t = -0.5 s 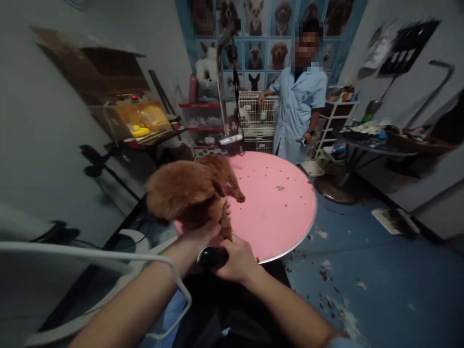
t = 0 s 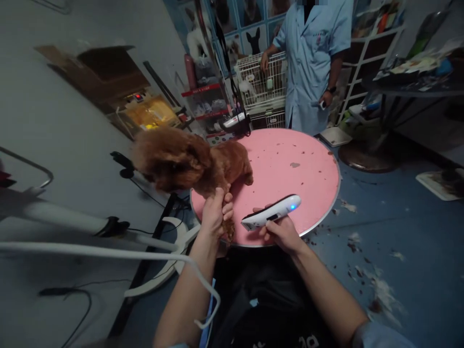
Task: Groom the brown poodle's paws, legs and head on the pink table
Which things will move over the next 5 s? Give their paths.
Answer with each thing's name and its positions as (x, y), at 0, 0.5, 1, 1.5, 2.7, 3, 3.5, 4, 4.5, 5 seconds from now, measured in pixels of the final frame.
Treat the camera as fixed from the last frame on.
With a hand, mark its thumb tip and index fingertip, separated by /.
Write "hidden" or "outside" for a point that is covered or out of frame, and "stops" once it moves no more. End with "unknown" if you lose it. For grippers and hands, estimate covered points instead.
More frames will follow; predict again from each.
white electric pet clipper: (271, 213) (266, 206) (255, 203) (261, 213) (281, 221) (251, 235) (316, 206) (312, 172) (287, 235) (299, 228)
brown poodle: (203, 166) (212, 165) (194, 175) (202, 175) (252, 162) (260, 162) (266, 164) (240, 167) (251, 169) (262, 167)
left hand: (222, 183)/(228, 187) (221, 187)/(228, 196) (212, 187)/(222, 190) (230, 188)/(224, 199) (244, 190)/(246, 204) (259, 185)/(258, 200) (263, 188)/(262, 203) (270, 174)/(267, 188) (258, 190)/(256, 203) (255, 195)/(255, 207)
right hand: (266, 223)/(265, 211) (260, 210)/(262, 206) (244, 211)/(249, 210) (257, 216)/(257, 208) (280, 223)/(280, 216) (248, 254)/(248, 238) (306, 202)/(309, 201) (310, 168)/(305, 169) (292, 232)/(283, 224) (301, 223)/(294, 215)

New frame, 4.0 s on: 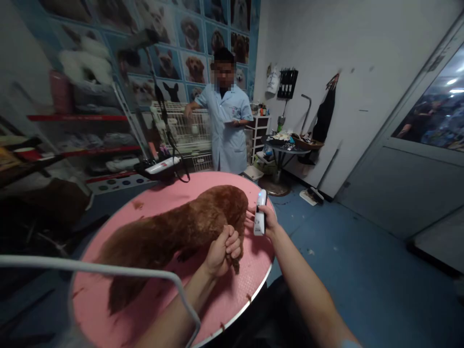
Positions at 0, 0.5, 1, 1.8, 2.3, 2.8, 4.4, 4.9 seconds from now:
white electric pet clipper: (260, 213) (263, 286) (271, 271) (285, 279) (255, 216) (225, 301) (284, 332) outside
brown poodle: (190, 228) (205, 226) (218, 221) (226, 233) (193, 249) (187, 222) (229, 230) (225, 226)
left hand: (230, 226)/(228, 242) (218, 248)/(216, 266) (217, 256)/(217, 271) (213, 265)/(212, 283) (227, 268)/(228, 286) (224, 229)/(222, 244) unknown
right hand: (259, 210)/(254, 211) (268, 279)/(255, 275) (272, 265)/(262, 260) (291, 270)/(281, 267) (257, 209)/(252, 213) (225, 329)/(220, 304) (265, 344)/(267, 324) outside/(333, 323)

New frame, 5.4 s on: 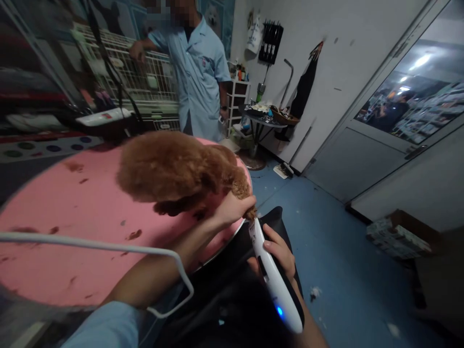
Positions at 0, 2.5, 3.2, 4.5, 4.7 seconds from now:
white electric pet clipper: (273, 275) (275, 231) (262, 220) (289, 185) (284, 185)
brown poodle: (187, 174) hidden (209, 180) (210, 186) (198, 186)
right hand: (250, 263)/(263, 249) (266, 243)/(256, 231) (255, 234)/(251, 229) (281, 182)/(280, 181) (273, 184)/(274, 181)

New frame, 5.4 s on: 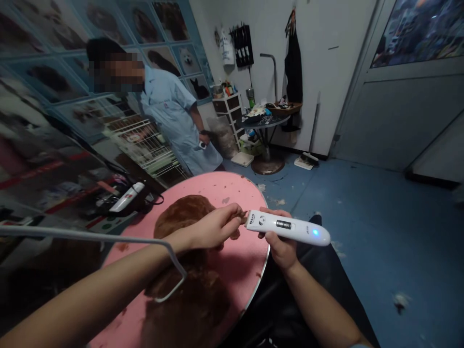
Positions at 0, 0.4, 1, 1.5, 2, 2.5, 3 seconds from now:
white electric pet clipper: (287, 228) (288, 231) (315, 220) (312, 229) (296, 228) (299, 223) (315, 230)
brown poodle: (186, 263) (183, 263) (205, 222) (208, 225) (195, 224) (198, 219) (210, 225)
left hand: (244, 219)/(241, 222) (248, 220)/(244, 227) (269, 232)/(265, 234) (265, 223)/(262, 226) (251, 234)/(249, 235) (251, 230)/(249, 234) (260, 240)/(258, 246)
right hand: (268, 234)/(274, 216) (268, 234)/(274, 217) (301, 222)/(301, 211) (305, 230)/(302, 218) (284, 228)/(283, 218) (286, 232)/(290, 213) (300, 239)/(306, 221)

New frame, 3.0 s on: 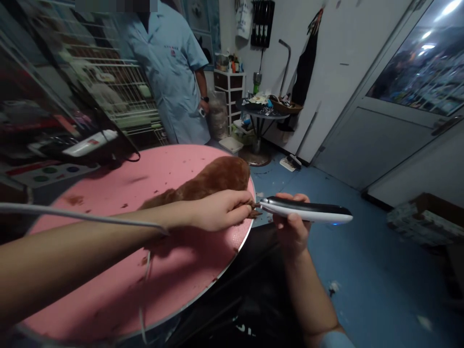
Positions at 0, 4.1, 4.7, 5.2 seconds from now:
white electric pet clipper: (304, 210) hidden (270, 239) (280, 241)
brown poodle: (203, 189) (162, 195) (172, 184) (178, 173)
left hand: (252, 212)/(247, 218) (213, 186)/(210, 199) (212, 180)/(214, 191) (211, 183)/(213, 195)

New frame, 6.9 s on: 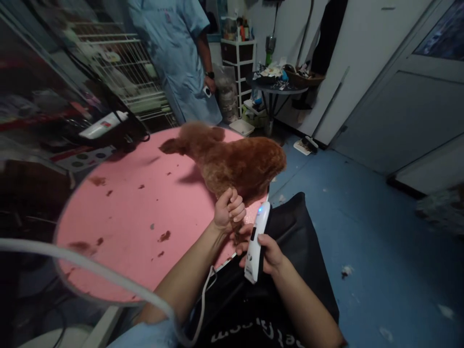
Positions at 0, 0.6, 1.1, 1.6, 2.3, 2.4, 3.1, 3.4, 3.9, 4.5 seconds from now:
white electric pet clipper: (257, 242) (278, 223) (261, 223) (271, 201) (278, 178) (273, 167) (254, 163) (229, 241) (285, 236) (296, 239)
brown poodle: (232, 162) (216, 167) (215, 157) (218, 164) (224, 164) (210, 170) (161, 204) (162, 205) (159, 205) (147, 209)
left hand: (233, 187)/(230, 202) (216, 177)/(216, 193) (208, 181)/(207, 196) (224, 188)/(219, 203) (222, 199)/(224, 216) (228, 210)/(231, 225) (239, 186)/(237, 204) (237, 195)/(233, 209) (245, 206)/(236, 213) (244, 207)/(234, 217)
right hand: (257, 234)/(245, 233) (267, 223)/(264, 214) (253, 230)/(253, 216) (258, 217)/(262, 199) (285, 179)/(277, 178) (274, 155)/(264, 161) (250, 160)/(243, 165) (232, 260)/(226, 246) (289, 229)/(278, 227) (286, 248)/(289, 225)

